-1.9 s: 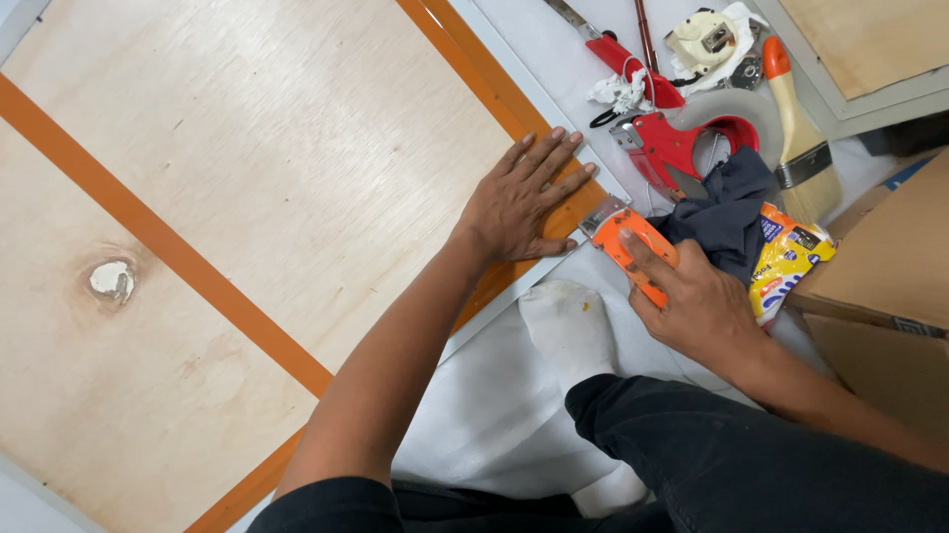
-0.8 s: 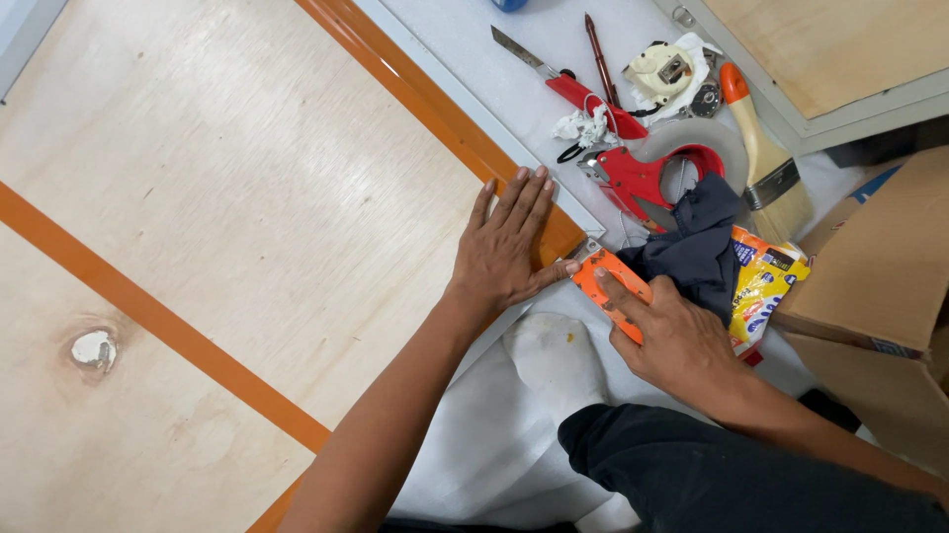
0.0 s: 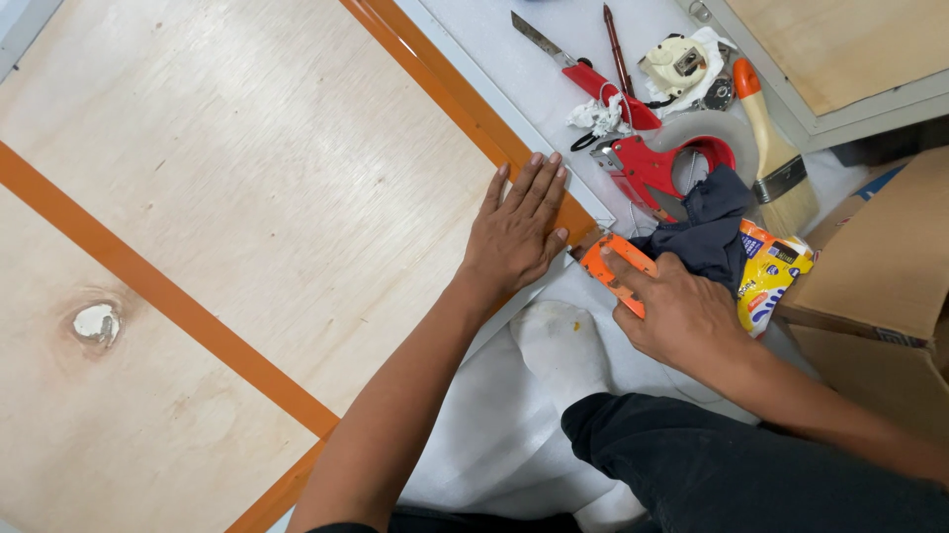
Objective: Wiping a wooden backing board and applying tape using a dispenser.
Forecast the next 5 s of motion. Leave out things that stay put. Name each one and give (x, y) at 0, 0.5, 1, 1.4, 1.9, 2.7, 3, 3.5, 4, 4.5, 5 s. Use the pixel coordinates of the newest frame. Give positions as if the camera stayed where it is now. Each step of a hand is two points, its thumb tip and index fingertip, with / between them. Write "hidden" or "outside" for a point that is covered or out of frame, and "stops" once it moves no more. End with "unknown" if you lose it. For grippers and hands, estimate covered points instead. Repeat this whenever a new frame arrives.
orange tape dispenser with brown tape: (618, 269) (616, 261) (608, 248) (695, 303) (740, 112) outside (547, 132) (303, 319) (314, 285) stops
dark blue-gray cloth: (703, 230) (703, 230) (703, 230) (703, 230) (703, 230) (703, 230) (703, 230) (703, 230) (703, 230) (781, 325) (520, 197)
left hand: (567, 229)/(563, 167) (566, 226)/(565, 165) (565, 226)/(565, 163) (565, 221)/(565, 158) (591, 232)/(570, 166) (698, 414)/(691, 380) (688, 418)/(661, 397) (594, 390)/(581, 381) (638, 364)/(655, 325) (724, 321)/(732, 346) (565, 312)/(507, 252)
right hand: (622, 302)/(620, 282) (626, 291)/(608, 253) (608, 275)/(598, 246) (618, 281)/(621, 269) (796, 86)/(743, 76) outside (582, 99)/(562, 109) (314, 325)/(304, 275) (743, 167)/(751, 162) (866, 266)/(812, 231) (541, 237)/(533, 207)

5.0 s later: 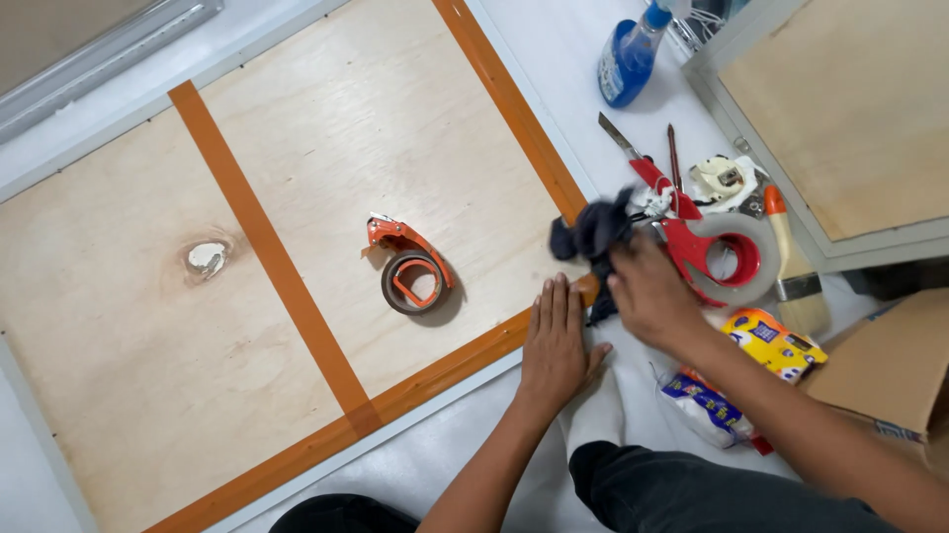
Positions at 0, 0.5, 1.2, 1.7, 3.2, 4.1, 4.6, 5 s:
dark blue-gray cloth: (596, 241) (540, 195) (432, 2) (446, 23) (828, 172) (653, 309) (553, 205) (491, 102)
left hand: (610, 346)/(574, 285) (599, 318)/(563, 266) (582, 300)/(565, 263) (587, 311)/(558, 260) (660, 347)/(619, 291) (634, 385)/(630, 383) (602, 350)/(569, 291) (587, 341)/(566, 290)
right hand: (606, 275)/(603, 253) (556, 215)/(557, 196) (451, 21)/outside (477, 64)/(469, 36) (867, 115)/(864, 111) (645, 299)/(665, 297) (566, 229)/(565, 198) (504, 126)/(506, 91)

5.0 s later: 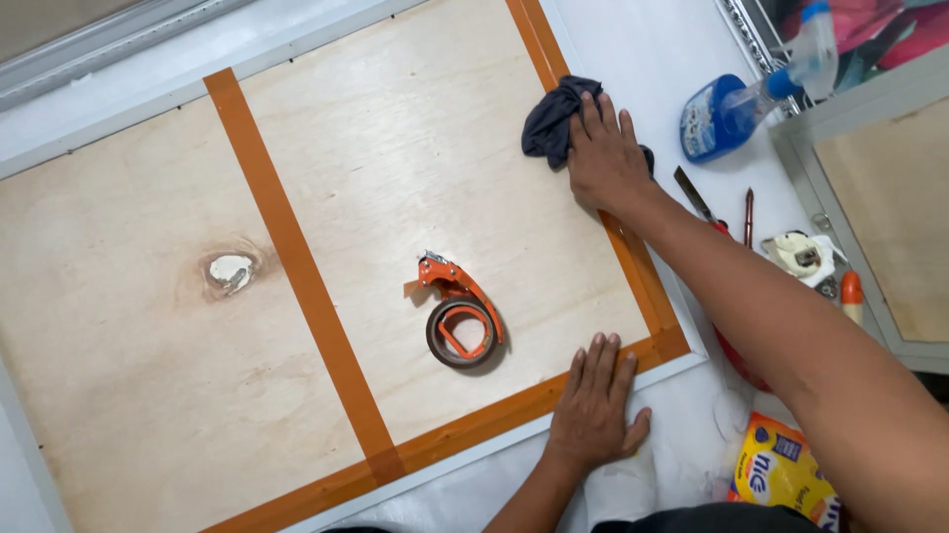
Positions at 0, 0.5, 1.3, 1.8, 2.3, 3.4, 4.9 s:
dark blue-gray cloth: (558, 121) (490, 26) (605, 251) (604, 380) (595, 391) (655, 351) (695, 322)
red utility knife: (709, 215) (709, 215) (709, 215) (709, 215) (681, 285) (816, 228) (816, 228)
left hand: (646, 410)/(628, 350) (644, 400)/(631, 353) (646, 406)/(612, 345) (588, 369)/(576, 347) (590, 379)/(581, 358) (632, 313)/(629, 296) (673, 387)/(654, 328)
right hand: (573, 153)/(579, 114) (523, 45)/(525, 34) (637, 282)/(622, 256) (683, 332)/(666, 285) (707, 288)/(686, 265) (673, 356)/(673, 345) (683, 348)/(682, 319)

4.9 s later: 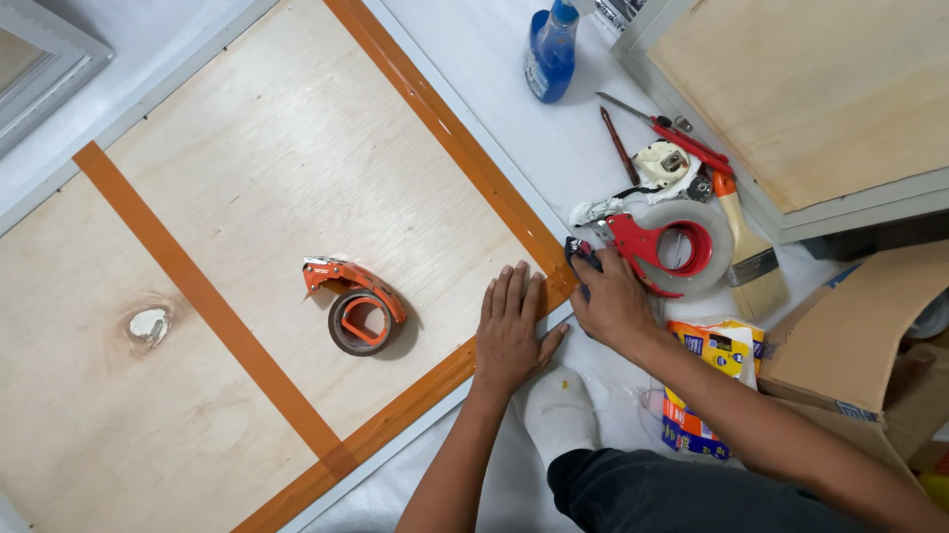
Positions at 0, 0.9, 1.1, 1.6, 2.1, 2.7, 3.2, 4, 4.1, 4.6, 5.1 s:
dark blue-gray cloth: (581, 258) (534, 221) (520, 254) (566, 233) (511, 189) (429, 90) outside (387, 39) (409, 68) (527, 213) (511, 221)
left hand: (568, 324)/(539, 274) (557, 304)/(499, 255) (528, 275)/(515, 247) (533, 291)/(504, 261) (537, 312)/(506, 262) (533, 308)/(499, 258) (522, 298)/(500, 255) (526, 307)/(497, 259) (526, 305)/(493, 256) (533, 307)/(495, 254) (520, 302)/(490, 256)
right hand: (577, 286)/(571, 259) (522, 213)/(536, 182) (529, 259)/(545, 249) (549, 246)/(570, 223) (514, 201)/(511, 187) (439, 102)/(439, 96) (370, 13)/(366, 2) (409, 51)/(393, 37) (429, 76)/(416, 65) (539, 219)/(533, 203) (516, 231)/(498, 219)

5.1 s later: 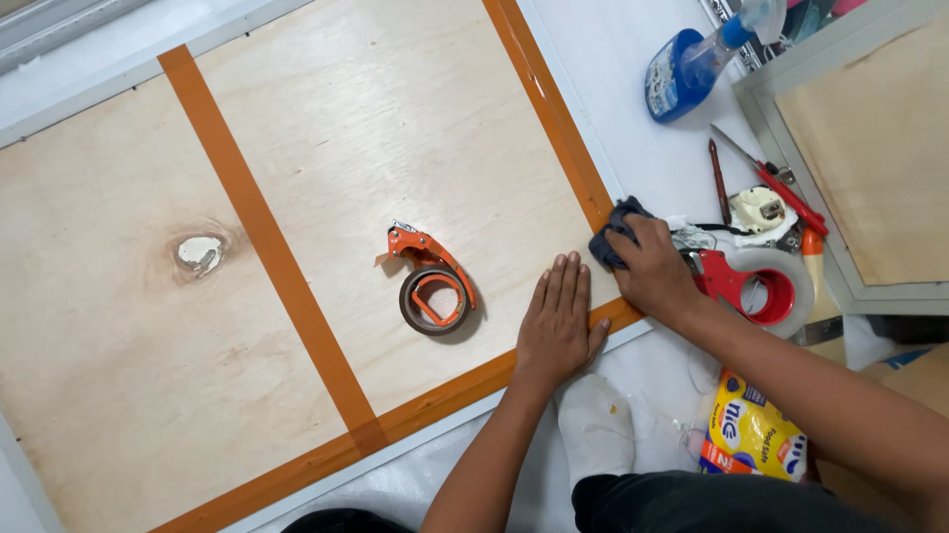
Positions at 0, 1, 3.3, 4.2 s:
dark blue-gray cloth: (617, 237) hidden hidden (640, 220)
left hand: (609, 318)/(585, 266) (614, 301)/(589, 253) (590, 275)/(582, 236) (581, 371)/(563, 329)
right hand: (618, 248)/(605, 231) outside/(482, 2) unknown

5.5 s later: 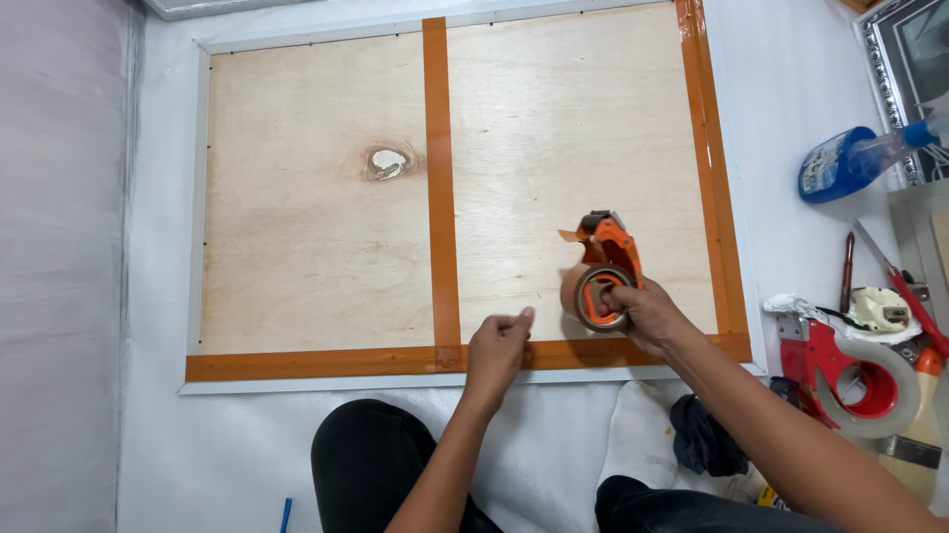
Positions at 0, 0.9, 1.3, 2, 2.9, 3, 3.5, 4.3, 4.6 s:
orange tape dispenser with brown tape: (602, 274) (771, 247) (763, 249) (781, 238) (771, 234) (768, 233) (654, 262) (609, 276) (603, 277)
frame with wooden backing board: (443, 195) (445, 191) (448, 182) (461, 178) (463, 189) (463, 191) (455, 193) stops
left hand: (534, 318)/(523, 328) (479, 375)/(499, 378) (473, 377)/(492, 381) (486, 366)/(502, 369) (507, 372)/(516, 389) (515, 371)/(517, 388) (538, 301)/(547, 298) (530, 269)/(537, 277) (522, 268)/(526, 275)
right hand: (611, 306)/(606, 287) (765, 269)/(766, 273) (763, 270)/(769, 275) (777, 261)/(786, 267) (768, 259)/(775, 272) (769, 257)/(776, 268) (661, 297)/(662, 252) (624, 305)/(620, 266) (619, 308)/(618, 263)

